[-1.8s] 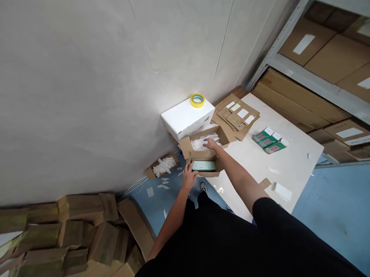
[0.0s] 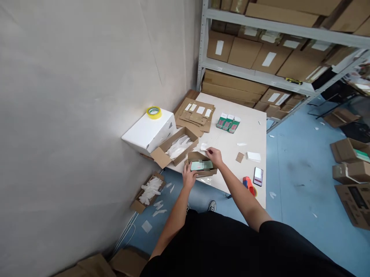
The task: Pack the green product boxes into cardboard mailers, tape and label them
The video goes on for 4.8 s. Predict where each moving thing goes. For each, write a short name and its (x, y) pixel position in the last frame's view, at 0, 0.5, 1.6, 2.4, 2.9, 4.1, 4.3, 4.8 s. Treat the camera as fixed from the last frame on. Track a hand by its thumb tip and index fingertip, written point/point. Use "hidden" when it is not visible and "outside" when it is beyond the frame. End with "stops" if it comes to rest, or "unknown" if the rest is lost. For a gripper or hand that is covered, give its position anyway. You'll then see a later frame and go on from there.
small cardboard mailer box: (201, 164) (224, 163) (224, 162) (222, 167) (230, 168) (233, 171) stops
white packing paper piece: (204, 147) (225, 165) (224, 165) hidden hidden hidden hidden hidden
orange and blue tape dispenser: (249, 186) (249, 186) (249, 186) (249, 186) (249, 186) (250, 172) (245, 171) (245, 172)
left hand: (197, 174)/(198, 173) (215, 172)/(215, 169) (215, 172)/(213, 164) (214, 166)/(219, 161) (221, 171)/(224, 165) (224, 172)/(227, 167) (225, 173)/(228, 167) (244, 161)/(242, 160)
right hand: (207, 151)/(205, 150) (231, 165)/(230, 158) (230, 177)/(232, 167) (232, 173)/(239, 169) (238, 175)/(241, 169) (247, 176)/(248, 169) (242, 175)/(240, 169) (242, 176)/(241, 171)

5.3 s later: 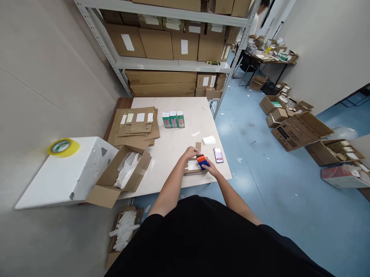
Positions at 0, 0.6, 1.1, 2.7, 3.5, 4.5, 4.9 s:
small cardboard mailer box: (194, 166) (194, 166) (194, 166) (194, 166) (199, 165) (184, 162) (183, 164)
orange and blue tape dispenser: (203, 162) (202, 162) (201, 163) (200, 161) (205, 161) (191, 158) (188, 160)
left hand: (201, 155)/(200, 155) (193, 153)/(193, 153) (174, 161)/(174, 161) unknown
right hand: (202, 165)/(202, 163) (202, 163)/(202, 162) (200, 164)/(203, 164) (199, 163)/(204, 164) (203, 162)/(209, 160) (189, 158)/(197, 158) (185, 160)/(192, 157)

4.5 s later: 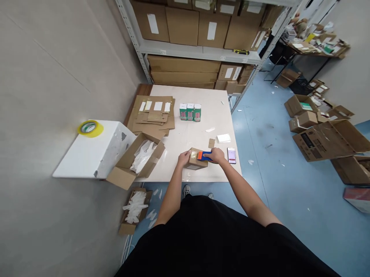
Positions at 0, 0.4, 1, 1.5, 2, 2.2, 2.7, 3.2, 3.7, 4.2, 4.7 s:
small cardboard mailer box: (197, 158) (196, 160) (212, 161) (196, 161) (204, 162) (211, 163) (209, 162) (192, 159) stops
orange and blue tape dispenser: (204, 155) (201, 156) (235, 165) (199, 159) (206, 160) (215, 162) (234, 165) (196, 155) (196, 156) (217, 157) (218, 163)
left hand: (190, 152)/(189, 153) (190, 153)/(190, 154) (206, 154)/(204, 155) (184, 151)/(184, 152) (196, 158)/(196, 157) (202, 158)/(201, 158) (200, 156)/(199, 157) (184, 150)/(186, 150) (187, 153)/(186, 152) stops
right hand: (202, 155)/(210, 155) (198, 156)/(205, 154) (233, 163)/(240, 165) (198, 158)/(205, 159) (204, 160)/(211, 159) (215, 162)/(221, 161) (234, 164)/(240, 166) (194, 154)/(201, 153) (196, 156)/(203, 152) (215, 157)/(220, 154) (217, 166)/(217, 165)

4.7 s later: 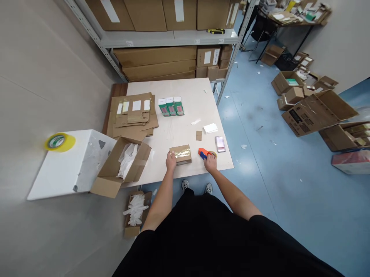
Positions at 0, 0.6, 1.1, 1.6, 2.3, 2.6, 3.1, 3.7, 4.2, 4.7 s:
small cardboard mailer box: (180, 155) (180, 155) (185, 150) stops
orange and blue tape dispenser: (206, 155) (215, 159) stops
white adhesive label: hidden hidden hidden hidden (209, 125) (209, 126) (206, 124) (196, 123) (197, 126) (195, 122)
left hand: (172, 152)/(172, 151) (172, 152)/(172, 151) (177, 149)/(170, 142) (181, 160)/(179, 150) (200, 126)/(198, 121) (204, 128)/(202, 127) (200, 126)/(200, 127) (189, 121)/(189, 123) (189, 125)/(184, 131) (190, 126)/(189, 128)
right hand: (205, 158)/(206, 157) (200, 154)/(199, 151) (191, 143)/(193, 141) (189, 159)/(190, 149) (213, 128)/(212, 125) (213, 132)/(212, 130) (213, 130)/(210, 127) (203, 125)/(203, 126) (205, 125)/(206, 126) (204, 127)/(203, 125)

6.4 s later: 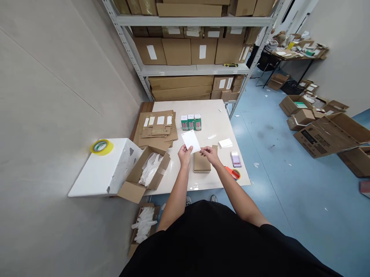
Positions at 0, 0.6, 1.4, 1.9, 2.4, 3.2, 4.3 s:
white adhesive label: (191, 142) (194, 148) (205, 146) (212, 147) (180, 159) outside outside
label backing paper: hidden hidden hidden hidden (199, 152) (108, 243) hidden
left hand: (192, 146)/(190, 144) (198, 148)/(193, 143) (205, 145)/(205, 144) (210, 146)/(210, 151) (172, 160)/(174, 164) outside outside
right hand: (201, 151)/(201, 152) (201, 148)/(201, 149) (209, 147)/(209, 149) (218, 145)/(218, 149) (207, 150)/(209, 152) (106, 243)/(111, 238) outside

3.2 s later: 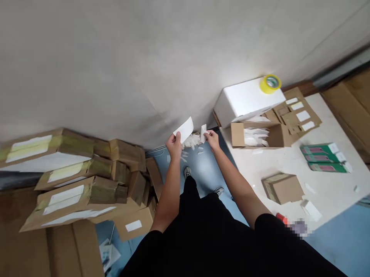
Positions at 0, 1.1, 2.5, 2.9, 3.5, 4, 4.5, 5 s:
small cardboard mailer box: (283, 189) (283, 189) (283, 189) (283, 189) (283, 189) (284, 183) (285, 178) (281, 168)
white adhesive label: (184, 129) (168, 132) (314, 188) (286, 184) (283, 183) (284, 184) (282, 177) hidden
left hand: (179, 132)/(181, 135) (169, 132)/(171, 136) (303, 185)/(302, 181) (279, 181)/(281, 180) (276, 180)/(276, 180) (279, 188)/(285, 186) (280, 181)/(283, 176) (272, 169)/(271, 160)
right hand: (205, 133)/(206, 133) (181, 128)/(181, 131) (308, 194)/(303, 192) (280, 190)/(284, 192) (277, 190)/(281, 192) (278, 190)/(281, 194) (281, 189)/(279, 185) (275, 176)/(279, 174)

